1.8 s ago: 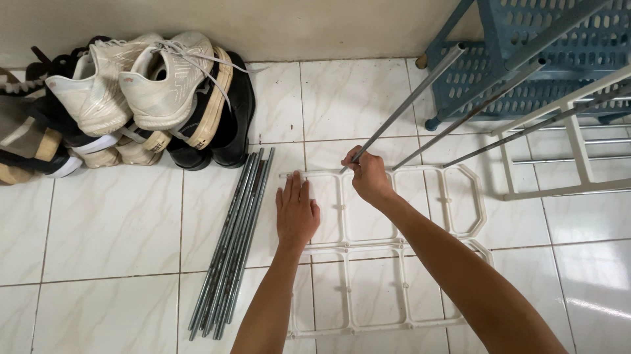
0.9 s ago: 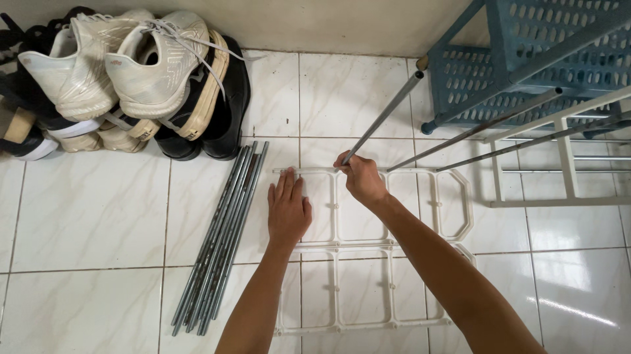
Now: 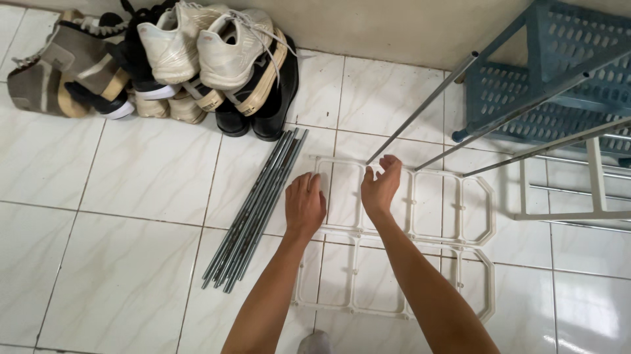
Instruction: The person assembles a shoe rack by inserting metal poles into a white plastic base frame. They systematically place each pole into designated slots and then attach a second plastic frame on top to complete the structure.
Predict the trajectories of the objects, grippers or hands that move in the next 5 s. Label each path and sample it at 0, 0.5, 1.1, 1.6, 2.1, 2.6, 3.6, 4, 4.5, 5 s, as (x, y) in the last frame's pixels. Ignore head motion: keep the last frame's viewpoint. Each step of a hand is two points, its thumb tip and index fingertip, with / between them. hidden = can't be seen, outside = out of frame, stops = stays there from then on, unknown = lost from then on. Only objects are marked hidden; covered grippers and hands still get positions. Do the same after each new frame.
gray metal pole: hidden hidden (278, 209) (325, 175) (314, 134) (303, 97) (337, 103) (334, 104) (337, 101) (335, 108)
left hand: (320, 193)/(318, 176) (276, 218)/(272, 203) (288, 210)/(277, 206) (322, 189)/(319, 186) (335, 168)/(334, 166) (318, 135)/(316, 134) (325, 137)/(329, 136) stops
right hand: (369, 169)/(383, 156) (321, 206)/(324, 192) (309, 228)/(310, 217) (322, 208)/(312, 198) (337, 184)/(336, 175) (314, 197)/(328, 161) (313, 196)/(324, 159) (314, 197)/(325, 163) (313, 195)/(324, 157) (312, 197)/(327, 163)

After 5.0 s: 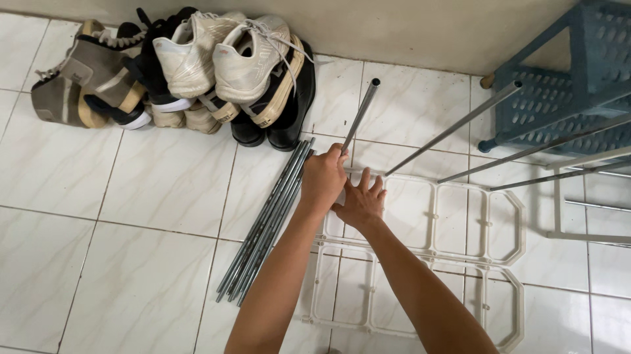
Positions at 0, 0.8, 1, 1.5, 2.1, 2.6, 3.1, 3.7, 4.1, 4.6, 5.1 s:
gray metal pole: hidden hidden (250, 230) (249, 224) (426, 256) outside outside outside outside outside outside
left hand: (344, 154)/(344, 150) (270, 209)/(269, 206) (274, 208)/(270, 208) (274, 188)/(273, 181) (395, 190)/(395, 181) (434, 231)/(436, 217) (443, 246)/(437, 215) stops
right hand: (328, 208)/(343, 173) (306, 221)/(307, 207) (305, 221)/(304, 208) (291, 233)/(290, 217) (420, 245)/(418, 238) (506, 223)/(508, 220) (511, 218)/(511, 216) (507, 218)/(506, 216) (508, 219)/(507, 216) (502, 216)/(505, 215) (499, 214)/(499, 212)

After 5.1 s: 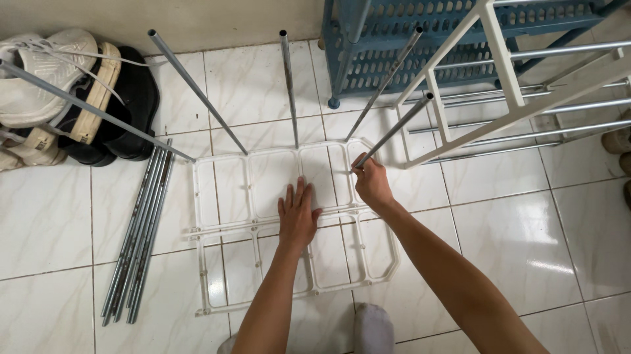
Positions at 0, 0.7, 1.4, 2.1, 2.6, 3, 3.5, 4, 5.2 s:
gray metal pole: (391, 134) (396, 142) (407, 144) stops
gray metal pole: hidden hidden hidden hidden (87, 266) (78, 278) (15, 289) (175, 175) (343, 153)
left hand: (319, 210)/(309, 185) (320, 211)/(309, 187) (283, 216)/(280, 194) (158, 233)/(154, 228) (160, 233)/(159, 230) (159, 233)/(149, 230) (138, 206)/(141, 210) (251, 178)/(251, 168) (284, 227)/(271, 186)
right hand: (356, 168)/(355, 166) (357, 171)/(356, 168) (309, 209)/(314, 194) (222, 235)/(218, 213) (221, 233)/(217, 214) (218, 234)/(216, 216) (187, 243)/(191, 238) (285, 195)/(284, 194) (325, 173)/(321, 172)

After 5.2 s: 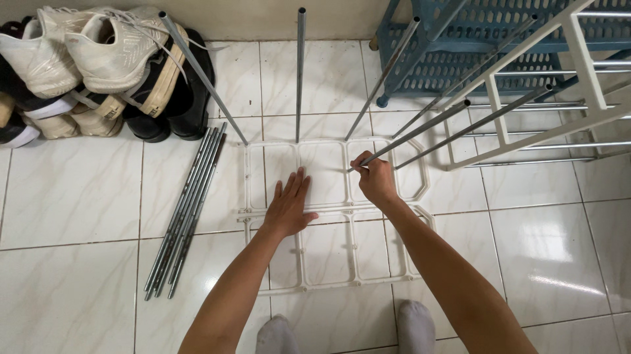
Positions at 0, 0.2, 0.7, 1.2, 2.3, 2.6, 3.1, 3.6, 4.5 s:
gray metal pole: (408, 137) (398, 142) (394, 134) (394, 135) (390, 141) stops
metal pole with rusty end: hidden hidden hidden hidden hidden hidden (194, 215) (207, 177) (376, 126)
left hand: (317, 217)/(306, 176) (317, 216)/(307, 177) (316, 217)/(309, 179) (317, 218)/(309, 179) (211, 221)/(203, 209) (201, 223)/(197, 214) (200, 216)/(197, 211) (213, 187)/(207, 185) (279, 204)/(268, 177)
right hand: (360, 167)/(357, 165) (360, 168)/(355, 166) (357, 168)/(354, 166) (359, 171)/(355, 167) (260, 213)/(258, 192) (262, 215)/(260, 194) (269, 215)/(268, 196) (245, 226)/(243, 218) (317, 170)/(311, 169)

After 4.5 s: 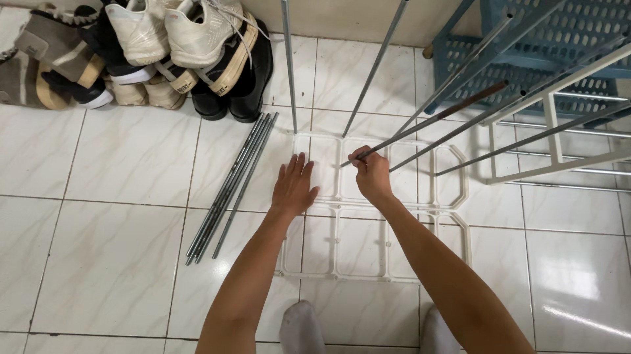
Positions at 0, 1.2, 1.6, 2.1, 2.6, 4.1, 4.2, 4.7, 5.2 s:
metal pole with rusty end: (424, 124) (388, 122) (375, 129) (379, 131) (373, 122) (358, 129) stops
gray metal pole: (246, 186) (246, 186) (246, 186) (246, 186) (246, 186) (264, 132) (276, 124) (254, 128) (263, 127)
left hand: (316, 189)/(309, 162) (315, 192)/(305, 164) (315, 191)/(305, 163) (314, 192)/(305, 164) (316, 191)/(304, 163) (270, 153)/(267, 150) (280, 157)/(277, 151) (276, 155)/(274, 149) (277, 152)/(274, 144)
right hand: (359, 160)/(353, 159) (353, 161)/(346, 161) (349, 163)/(344, 163) (350, 166)/(346, 163) (347, 160)/(344, 158) (286, 196)/(285, 192) (293, 190)/(291, 185) (299, 206)/(304, 175) (298, 212)/(298, 170)

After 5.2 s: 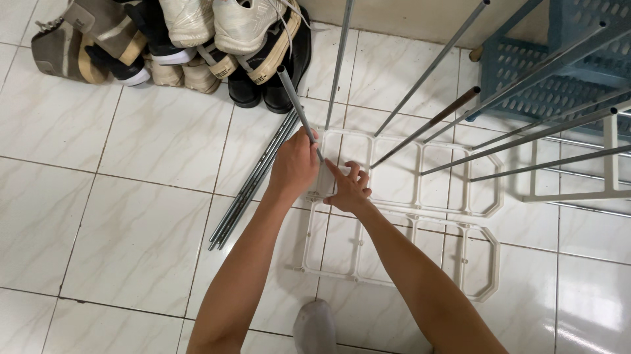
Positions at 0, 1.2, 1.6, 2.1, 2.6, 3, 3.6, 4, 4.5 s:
gray metal pole: (302, 117) (328, 118) (334, 119) (340, 123) (340, 118) stops
gray metal pole: hidden hidden hidden hidden hidden hidden hidden (262, 183) (274, 179)
left hand: (316, 144)/(313, 136) (326, 144)/(326, 141) (324, 154)/(334, 144) (326, 150)/(329, 148) (327, 150)/(327, 148) (324, 154)/(326, 150) (329, 155)/(326, 151) (278, 177)/(274, 168) (277, 186)/(270, 183)
right hand: (325, 205)/(328, 163) (325, 205)/(326, 164) (324, 205)/(326, 166) (326, 204)/(327, 165) (323, 200)/(327, 169) (324, 199)/(325, 171) (324, 200)/(328, 174) (310, 201)/(308, 180) (306, 202)/(305, 187)

